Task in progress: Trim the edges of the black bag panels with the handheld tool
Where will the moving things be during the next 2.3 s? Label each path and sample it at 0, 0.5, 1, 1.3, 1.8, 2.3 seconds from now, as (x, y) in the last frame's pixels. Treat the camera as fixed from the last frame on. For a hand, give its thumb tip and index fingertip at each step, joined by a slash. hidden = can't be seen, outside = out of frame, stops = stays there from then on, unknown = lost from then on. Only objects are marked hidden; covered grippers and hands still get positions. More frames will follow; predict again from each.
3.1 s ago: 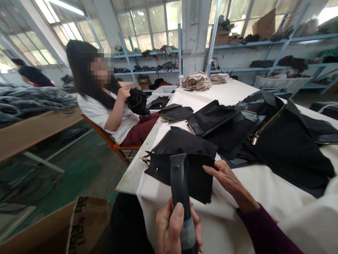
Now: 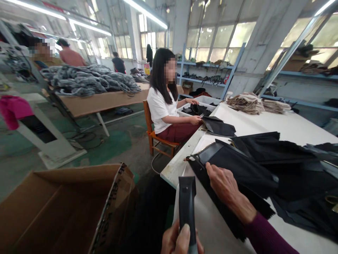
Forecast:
black handheld trimmer: hidden hidden hidden (198, 204) (200, 217) (209, 217)
black zippered bag panel: (232, 176) (226, 169) (228, 172) (230, 174) (233, 178) (234, 178)
right hand: (214, 171)/(208, 164) (210, 178)/(200, 168) (209, 188)/(203, 182) (211, 189)/(208, 195) (215, 183)/(216, 191) (210, 182)/(215, 191)

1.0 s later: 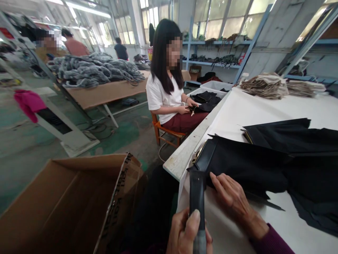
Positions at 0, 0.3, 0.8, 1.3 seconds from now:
black handheld trimmer: hidden (202, 202) (204, 219) (215, 221)
black zippered bag panel: (240, 167) (242, 170) (245, 175) (246, 174)
right hand: (216, 184)/(209, 177) (218, 186)/(214, 191) (223, 178)/(224, 187) (218, 177)/(222, 186)

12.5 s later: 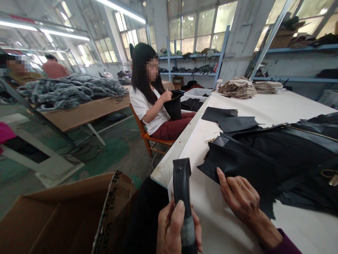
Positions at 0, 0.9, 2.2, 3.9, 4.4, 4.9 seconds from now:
black handheld trimmer: (183, 198) (169, 211) (175, 208) hidden (169, 207) (194, 214)
black zippered bag panel: (243, 168) (244, 171) (233, 177) (227, 191) (227, 197) (227, 201)
left hand: (184, 198)/(196, 215) (165, 211)/(177, 226) (173, 207)/(187, 224) unknown
right hand: (222, 182)/(217, 171) (220, 176)/(217, 183) (211, 190)/(203, 185) (225, 173)/(215, 164) (215, 173)/(208, 167) (210, 180)/(202, 176)

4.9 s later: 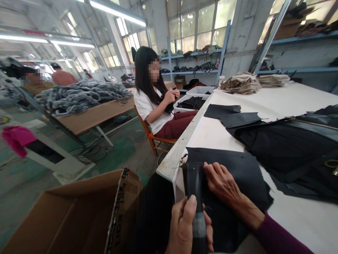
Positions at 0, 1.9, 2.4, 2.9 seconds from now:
black handheld trimmer: (195, 199) hidden hidden (165, 202)
black zippered bag panel: (227, 190) (221, 179) (250, 125) hidden
right hand: (211, 172)/(204, 168) (219, 153)/(224, 158) (256, 93)/(256, 92) unknown

